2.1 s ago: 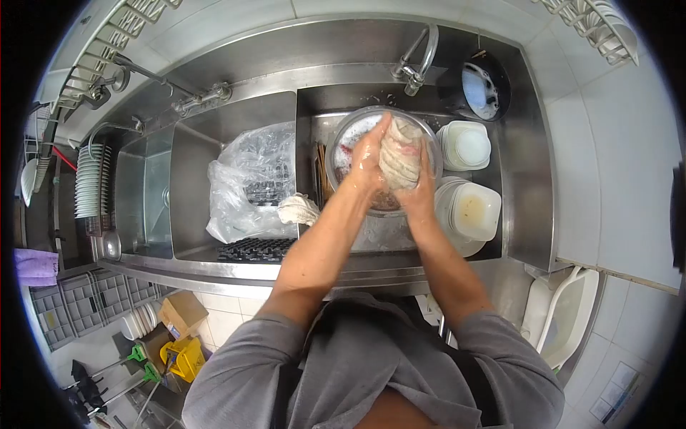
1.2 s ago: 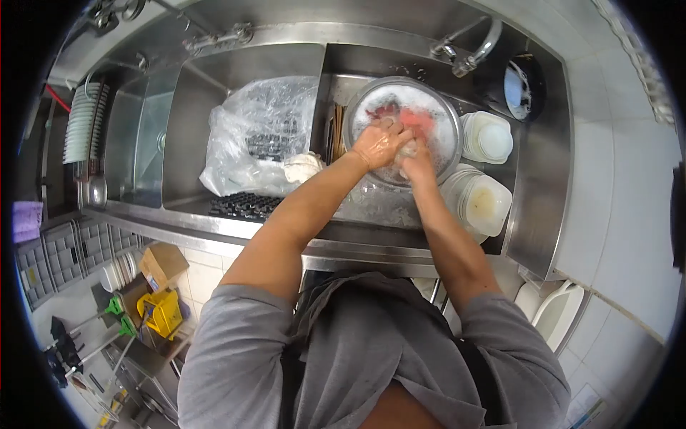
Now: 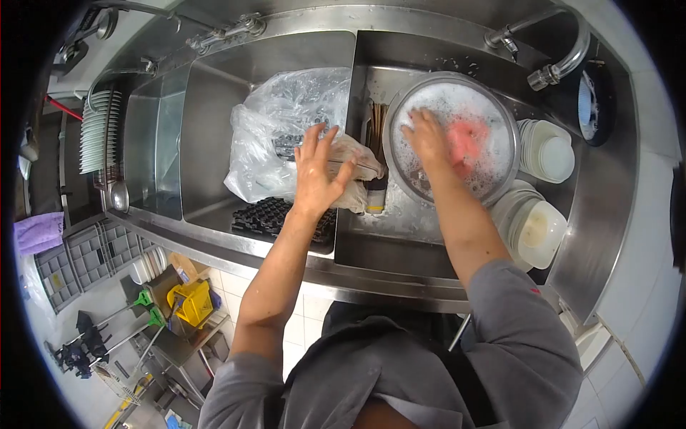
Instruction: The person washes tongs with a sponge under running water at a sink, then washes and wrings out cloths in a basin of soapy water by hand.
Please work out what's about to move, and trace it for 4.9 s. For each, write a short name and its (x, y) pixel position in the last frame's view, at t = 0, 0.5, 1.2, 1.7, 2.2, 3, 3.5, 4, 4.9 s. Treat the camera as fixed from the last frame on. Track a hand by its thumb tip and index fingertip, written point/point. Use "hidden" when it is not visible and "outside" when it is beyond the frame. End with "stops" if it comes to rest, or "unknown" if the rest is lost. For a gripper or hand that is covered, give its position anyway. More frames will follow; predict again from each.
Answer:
dark red cloth: (442, 144) (463, 166) (553, 194) (554, 239) (542, 231) (485, 176) (516, 214) (456, 411) (367, 271)
left hand: (353, 161)/(338, 130) (409, 147)/(414, 117) (480, 144)/(480, 134) (471, 149)/(481, 127) (507, 161)/(521, 151) (445, 178)/(439, 173) (430, 130)/(450, 150) (477, 152)/(483, 164) (403, 199)/(412, 183)
right hand: (406, 124)/(415, 109) (474, 145)/(473, 136) (539, 177)/(543, 171) (537, 167)/(546, 165) (504, 170)/(507, 159) (465, 196)/(470, 176) (478, 161)/(482, 133) (467, 206)/(492, 178) (408, 215)/(408, 191)

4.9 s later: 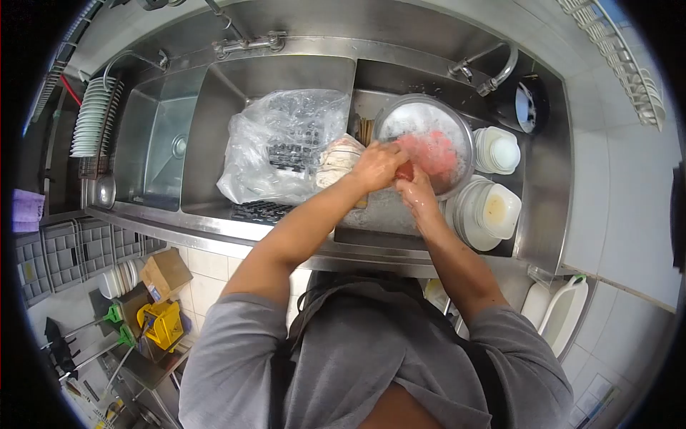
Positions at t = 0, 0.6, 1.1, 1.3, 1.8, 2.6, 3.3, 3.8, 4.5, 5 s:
dark red cloth: (404, 171) (387, 166) (373, 163) (382, 161) (355, 157) stops
large salmon-pink towel: (431, 152) (431, 152) (431, 152) (426, 153) (488, 130) (483, 143) (471, 162) (448, 170) (466, 153) (534, 144)
left hand: (397, 172)/(404, 159) (359, 161)/(357, 144) (363, 160)/(359, 144) (367, 151)/(363, 136) (458, 134)/(465, 125) (499, 91)/(500, 99) (490, 102)/(491, 106) (427, 134)/(427, 141) (495, 115)/(499, 107) (441, 130)/(443, 127)
right hand: (400, 186)/(398, 170) (354, 178)/(361, 154) (423, 167)/(427, 155) (417, 169)/(416, 158) (508, 124)/(508, 109) (496, 181)/(500, 165) (511, 160)/(511, 165) (488, 168)/(486, 170) (483, 130)/(483, 130) (630, 123)/(620, 110)

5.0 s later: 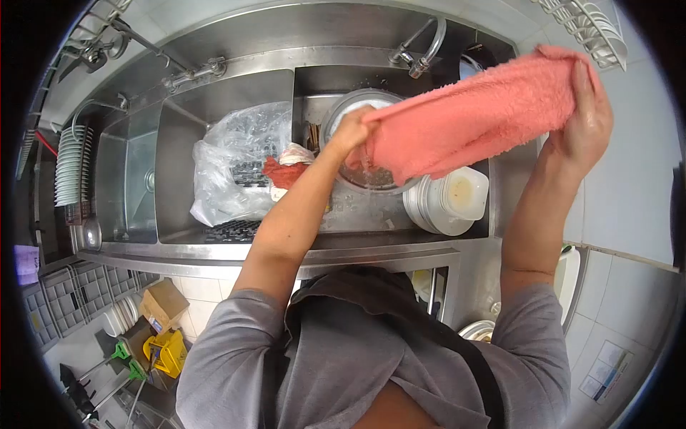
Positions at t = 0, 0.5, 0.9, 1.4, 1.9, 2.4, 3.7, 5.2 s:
large salmon-pink towel: (466, 116) (376, 148) (397, 109) (376, 97) (397, 136) (406, 124) (308, 132) (318, 123)
left hand: (377, 122)/(380, 118) (367, 175)/(366, 172) (400, 108)/(399, 107) (326, 111)/(343, 114) (390, 117)/(391, 108) (398, 90)/(407, 94) (298, 151)/(299, 126) (383, 142)/(379, 135)
right hand: (572, 60)/(555, 48) (405, 175)/(407, 162) (377, 137)/(387, 115) (389, 95)/(392, 84) (392, 166)/(413, 131) (407, 133)/(412, 110) (320, 144)/(319, 122) (417, 203)/(416, 195)

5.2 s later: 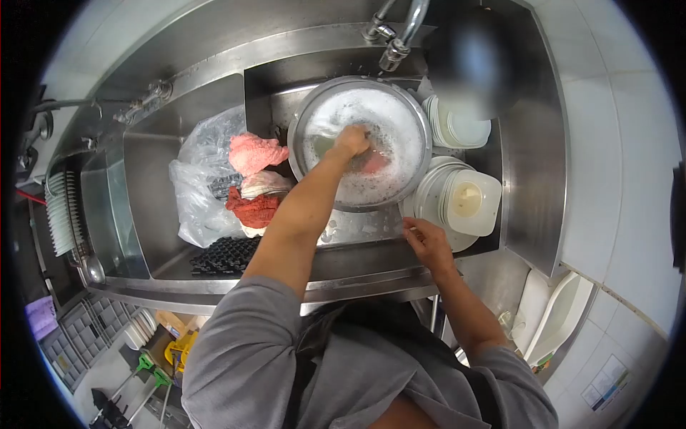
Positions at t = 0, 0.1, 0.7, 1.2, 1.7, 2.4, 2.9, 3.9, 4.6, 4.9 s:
dark grey cloth: hidden (364, 134) (339, 116) (358, 148) (331, 119) (357, 118) (366, 112) (359, 153) (369, 157) (378, 166)
left hand: (369, 141)/(364, 131) (374, 129)/(367, 118) (342, 93)/(345, 94) (343, 122)/(352, 124) (349, 150)/(343, 142) (371, 98)/(370, 81) (295, 78)/(291, 74) (383, 183)/(384, 168) (365, 153)/(368, 158) (361, 146)/(365, 150)
right hand: (407, 233)/(406, 221) (411, 226)/(410, 213) (371, 149)/(379, 136) (371, 146)/(382, 147) (399, 182)/(397, 169) (379, 129)/(385, 117) (441, 148)/(442, 145) (402, 139)/(399, 140) (382, 178)/(391, 171) (400, 167)/(397, 163)

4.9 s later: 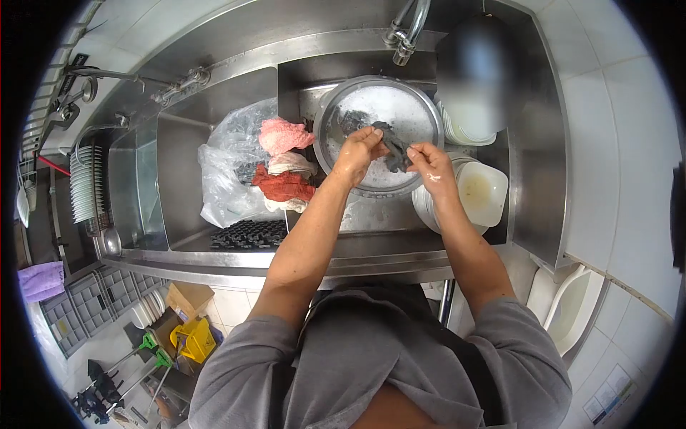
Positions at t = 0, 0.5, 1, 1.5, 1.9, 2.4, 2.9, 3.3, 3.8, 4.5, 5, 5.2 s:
dark grey cloth: (392, 148) (395, 109) (371, 135) (336, 116) (350, 173) (338, 189) (329, 201) (350, 244) (298, 220) (247, 168) (268, 165) (268, 165)
left hand: (377, 130)/(382, 134) (349, 78)/(351, 86) (368, 157)/(367, 156) (279, 112)/(286, 112) (346, 136)/(359, 138) (346, 174)/(339, 152) (331, 228)/(315, 213) (349, 237)/(334, 229) (255, 224)/(265, 216) (229, 256)/(231, 245) (247, 243)/(245, 232) (239, 249)/(238, 240)
right hand: (411, 149)/(409, 147) (489, 106)/(483, 107) (399, 168)/(403, 147) (375, 111)/(376, 93) (351, 210)/(373, 174) (335, 193)/(332, 176) (333, 204)/(327, 196) (342, 256)/(343, 247) (336, 219)/(322, 197) (270, 175)/(261, 148) (336, 180)/(337, 160) (391, 167)/(395, 150)

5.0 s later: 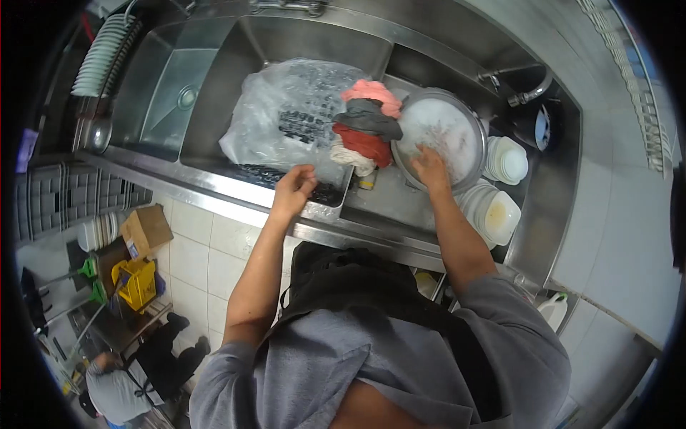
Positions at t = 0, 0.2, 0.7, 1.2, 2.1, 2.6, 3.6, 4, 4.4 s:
small pink cloth: hidden hidden hidden (415, 159) (483, 159) (478, 145) (451, 149) (457, 136) (455, 135)
left hand: (313, 181)/(313, 169) (304, 183)/(303, 175) (303, 233)/(298, 223) (332, 222)/(327, 210) (466, 150)/(471, 141) (455, 132)/(453, 128) (468, 120)/(463, 120) (439, 89)/(434, 91) (415, 163)/(415, 152)
right hand: (412, 161)/(419, 145) (446, 171)/(452, 159) (422, 149)/(422, 140) (415, 176)/(410, 167) (540, 162)/(544, 148) (536, 159)/(541, 154) (488, 169)/(480, 166) (524, 164)/(521, 158) (477, 200)/(475, 195)

